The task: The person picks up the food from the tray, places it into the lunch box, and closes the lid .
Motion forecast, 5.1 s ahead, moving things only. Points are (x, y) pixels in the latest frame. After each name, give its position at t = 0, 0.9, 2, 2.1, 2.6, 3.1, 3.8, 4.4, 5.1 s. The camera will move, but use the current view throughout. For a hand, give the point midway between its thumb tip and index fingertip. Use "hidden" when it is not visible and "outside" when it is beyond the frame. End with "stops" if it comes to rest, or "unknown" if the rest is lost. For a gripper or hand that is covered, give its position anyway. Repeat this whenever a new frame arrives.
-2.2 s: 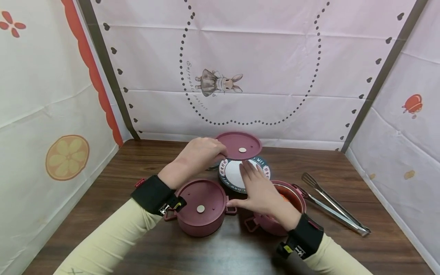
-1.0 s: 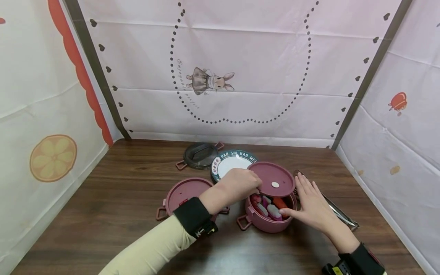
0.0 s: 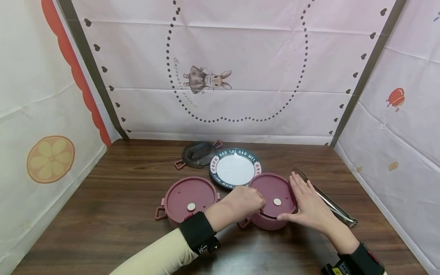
maroon inner lid with white valve: (272, 195) (271, 197) (271, 197) (271, 197) (271, 197) (271, 197) (271, 197) (270, 194) (233, 173)
maroon lunch box tier with food: (271, 209) (271, 209) (271, 209) (271, 209) (271, 209) (271, 209) (271, 209) (271, 207) (233, 188)
left hand: (249, 209) (257, 196) unknown
right hand: (273, 195) (266, 196) (266, 197) (266, 196) (265, 196) (269, 196) (276, 199) (276, 197) (242, 180)

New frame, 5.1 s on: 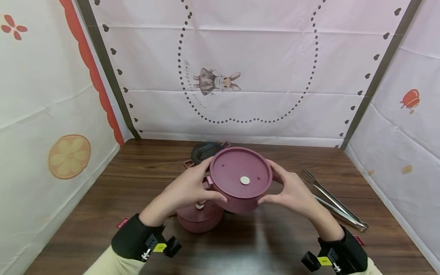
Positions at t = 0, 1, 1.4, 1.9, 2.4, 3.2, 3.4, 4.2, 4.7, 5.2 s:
maroon inner lid with white valve: (241, 172) (195, 181) (195, 183) (194, 184) stops
maroon lunch box tier with food: (241, 186) (195, 194) (195, 196) (194, 197) (190, 200) stops
left hand: (215, 174) (173, 180) (173, 182) (172, 182) (173, 177) (190, 178) (189, 179) unknown
right hand: (249, 179) (214, 185) (214, 190) (213, 194) (216, 188) (214, 145) (213, 144) (201, 150) (198, 152) (200, 139)

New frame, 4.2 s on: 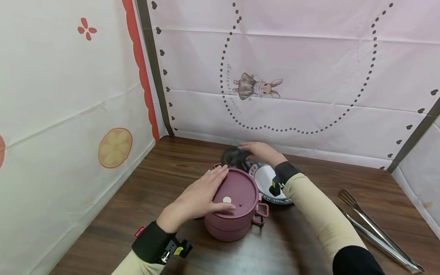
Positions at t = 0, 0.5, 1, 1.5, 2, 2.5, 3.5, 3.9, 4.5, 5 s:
smoky transparent lid with handle: (238, 159) (238, 159) (241, 149) (243, 147) (233, 185) (232, 189) stops
right hand: (234, 154) (230, 155) (234, 143) (236, 140) (223, 173) (220, 178) (251, 191) (250, 193) (251, 195) (253, 201)

